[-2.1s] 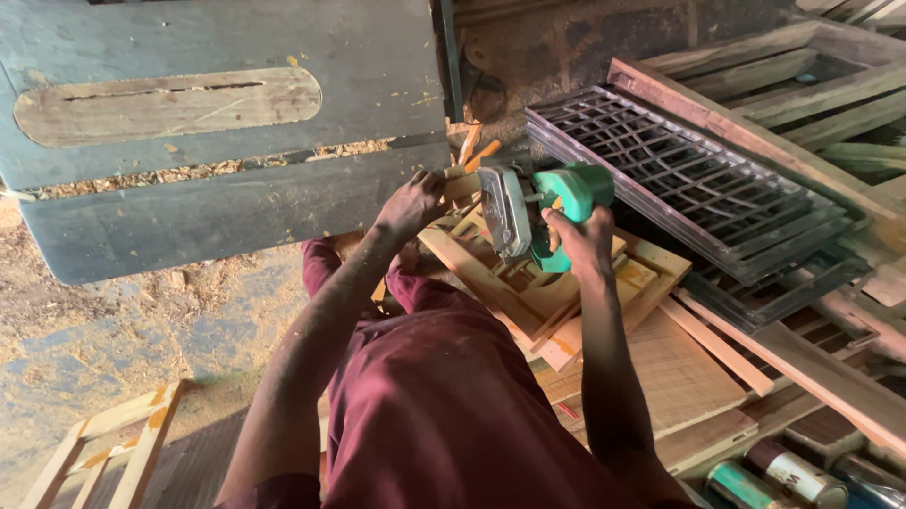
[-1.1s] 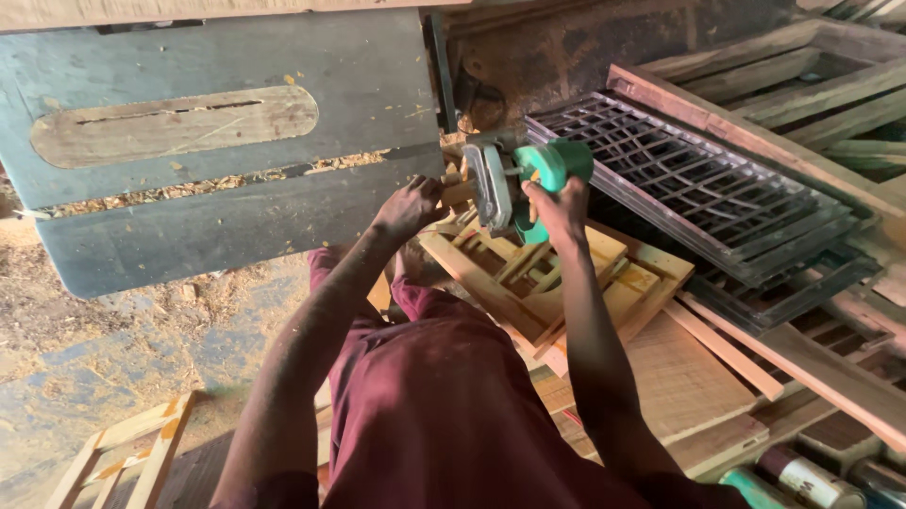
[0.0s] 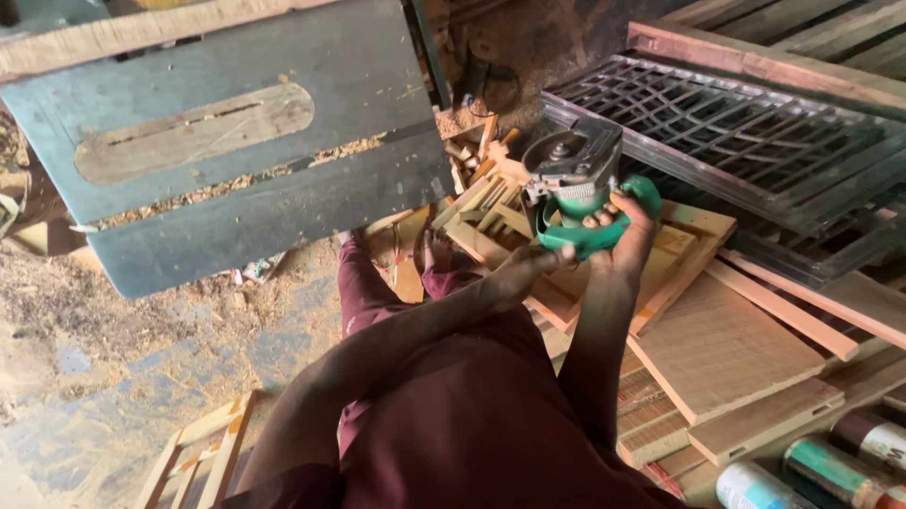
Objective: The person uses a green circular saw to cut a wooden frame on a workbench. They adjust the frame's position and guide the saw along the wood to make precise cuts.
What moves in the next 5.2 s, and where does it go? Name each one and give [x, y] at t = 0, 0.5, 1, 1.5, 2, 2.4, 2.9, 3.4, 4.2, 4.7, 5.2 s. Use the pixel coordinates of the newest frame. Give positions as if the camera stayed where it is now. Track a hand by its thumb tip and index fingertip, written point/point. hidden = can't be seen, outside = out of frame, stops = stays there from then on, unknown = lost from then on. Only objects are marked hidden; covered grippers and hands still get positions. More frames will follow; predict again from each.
green circular saw: [583, 187] [531, 183] [377, 175] [353, 134] [375, 136] [390, 141] [423, 133] [583, 172] [533, 157] [517, 150] [516, 137]
long thin wooden strip: [149, 30] [149, 30] [149, 30] [149, 30] [149, 30] outside outside [182, 95] [198, 190] [182, 195] [177, 178]
left hand: [565, 254]/[573, 252] [526, 238]/[523, 231] [395, 228]/[374, 222] [385, 166]/[359, 170] [170, 83]/[117, 40] [149, 78]/[142, 64] [162, 115]/[155, 100] [290, 167]/[277, 136] [315, 188]/[278, 163] [318, 184]/[294, 165] [313, 198]/[298, 173]
right hand: [617, 195]/[621, 199] [567, 198]/[567, 201] [430, 193]/[432, 196] [425, 156]/[423, 161] [424, 150]/[426, 155] [433, 159]/[438, 162] [463, 135]/[463, 135] [607, 177]/[616, 172] [557, 152]/[558, 145] [541, 144]/[541, 134] [542, 137]/[541, 126]

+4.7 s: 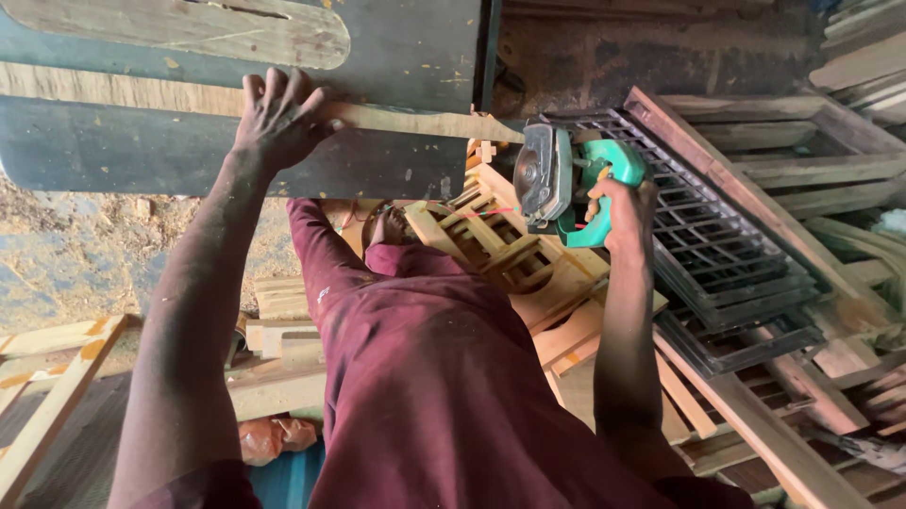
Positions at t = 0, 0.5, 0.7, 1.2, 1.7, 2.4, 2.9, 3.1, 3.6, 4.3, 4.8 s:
green circular saw: [572, 182] [571, 169] [569, 157] [592, 173] [582, 182] [575, 153] [585, 138] [612, 172] [585, 179] [578, 130] [592, 172]
long thin wooden strip: [241, 102] [243, 109] [242, 105] [250, 115] [257, 116] [257, 105] [262, 105] [289, 111] [299, 104] [280, 100] [325, 140]
left hand: [338, 129]/[318, 96] [333, 143]/[324, 109] [337, 138]/[326, 112] [355, 144]/[345, 115] [374, 145]/[360, 109] [383, 139]/[369, 110] [388, 140]/[377, 111] [433, 144]/[427, 112] [403, 134]/[388, 111] [408, 130]/[397, 106] [451, 156]/[438, 117]
right hand: [597, 186]/[600, 178] [597, 179]/[598, 169] [596, 174]/[599, 162] [619, 193]/[625, 185] [611, 198]/[614, 187] [589, 173]/[589, 165] [605, 162]/[608, 150] [634, 197]/[637, 187] [604, 199]/[605, 189] [589, 149]/[594, 136] [616, 191]/[620, 177]

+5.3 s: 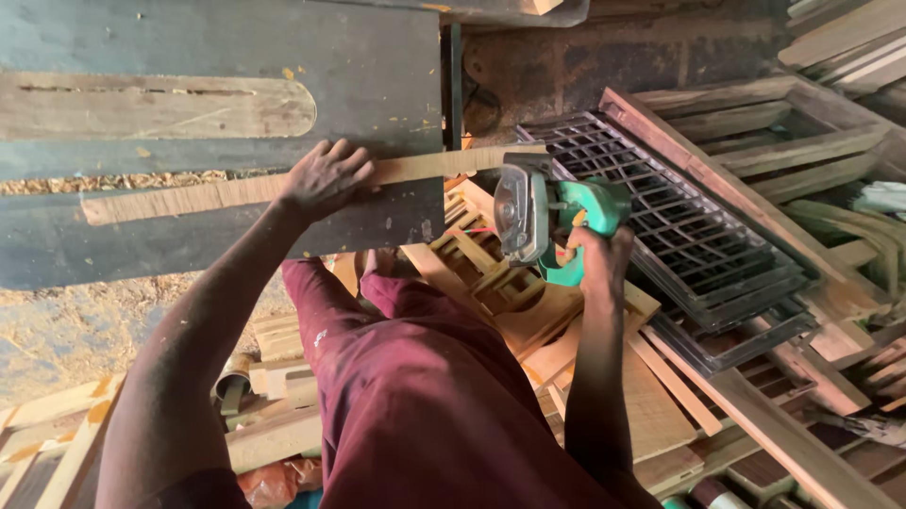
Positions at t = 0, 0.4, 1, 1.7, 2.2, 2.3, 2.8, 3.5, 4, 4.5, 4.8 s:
green circular saw: [556, 215] [544, 206] [559, 188] [539, 209] [540, 184] [539, 171] [574, 218] [530, 203] [536, 174] [550, 219] [530, 214]
long thin wooden strip: [314, 181] [290, 178] [308, 173] [345, 171] [330, 173] [327, 172] [376, 172] [356, 173] [357, 172] [396, 171] [389, 172]
left hand: [373, 189]/[362, 170] [377, 191]/[370, 172] [397, 195]/[389, 174] [377, 183]/[364, 164] [380, 185]/[370, 168] [382, 187]/[372, 169] [402, 203]/[394, 155] [361, 183]/[365, 156] [362, 183]/[370, 154] [380, 191]/[377, 156] [384, 189]/[381, 157]
right hand: [577, 236]/[578, 225] [554, 219]/[554, 212] [579, 205]/[584, 194] [559, 229]/[559, 219] [548, 202]/[550, 192] [549, 190]/[555, 180] [590, 240]/[594, 230] [539, 216]/[541, 211] [552, 194]/[554, 183] [566, 239]/[568, 230] [545, 227]/[551, 221]

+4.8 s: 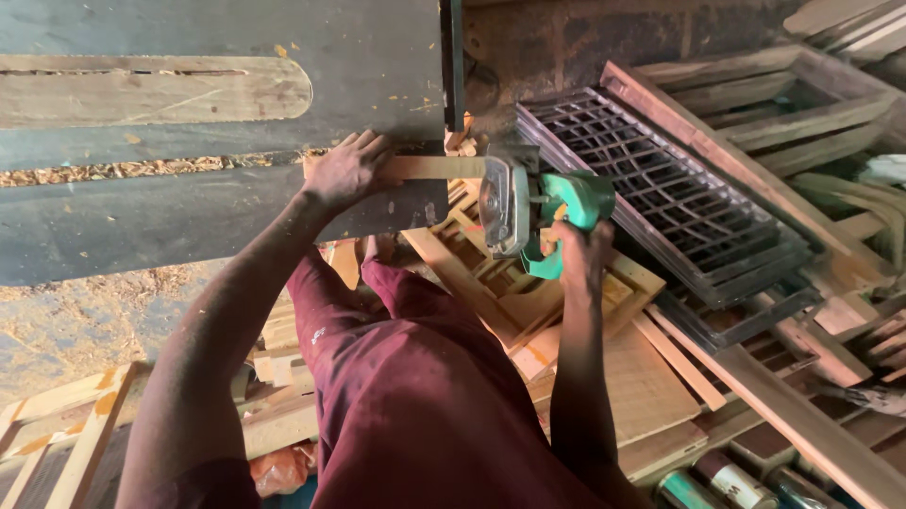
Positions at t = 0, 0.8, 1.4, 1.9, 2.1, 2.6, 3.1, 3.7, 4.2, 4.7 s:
green circular saw: [542, 211] [564, 210] [553, 213] [558, 178] [573, 198] [560, 219] [546, 202] [574, 211] [587, 240] [426, 143]
long thin wooden strip: [399, 167] [419, 180] [426, 173] [432, 175] [443, 168] [452, 167] [441, 171] [464, 162] hidden hidden
left hand: [394, 185]/[390, 152] [409, 201]/[401, 150] [414, 189]/[405, 162] [413, 192]/[412, 166] [404, 191]/[414, 162] [422, 182]/[434, 163] [423, 187]/[434, 171] [445, 187]/[446, 152] [550, 297]/[545, 301] [421, 222]/[420, 225]
right hand: [558, 225]/[563, 218] [583, 230]/[587, 218] [570, 232]/[575, 223] [567, 204]/[574, 194] [590, 225]/[594, 211] [576, 239]/[579, 229] [552, 223]/[553, 215] [594, 233]/[600, 225] [612, 257]/[616, 256] [489, 177]/[480, 163]

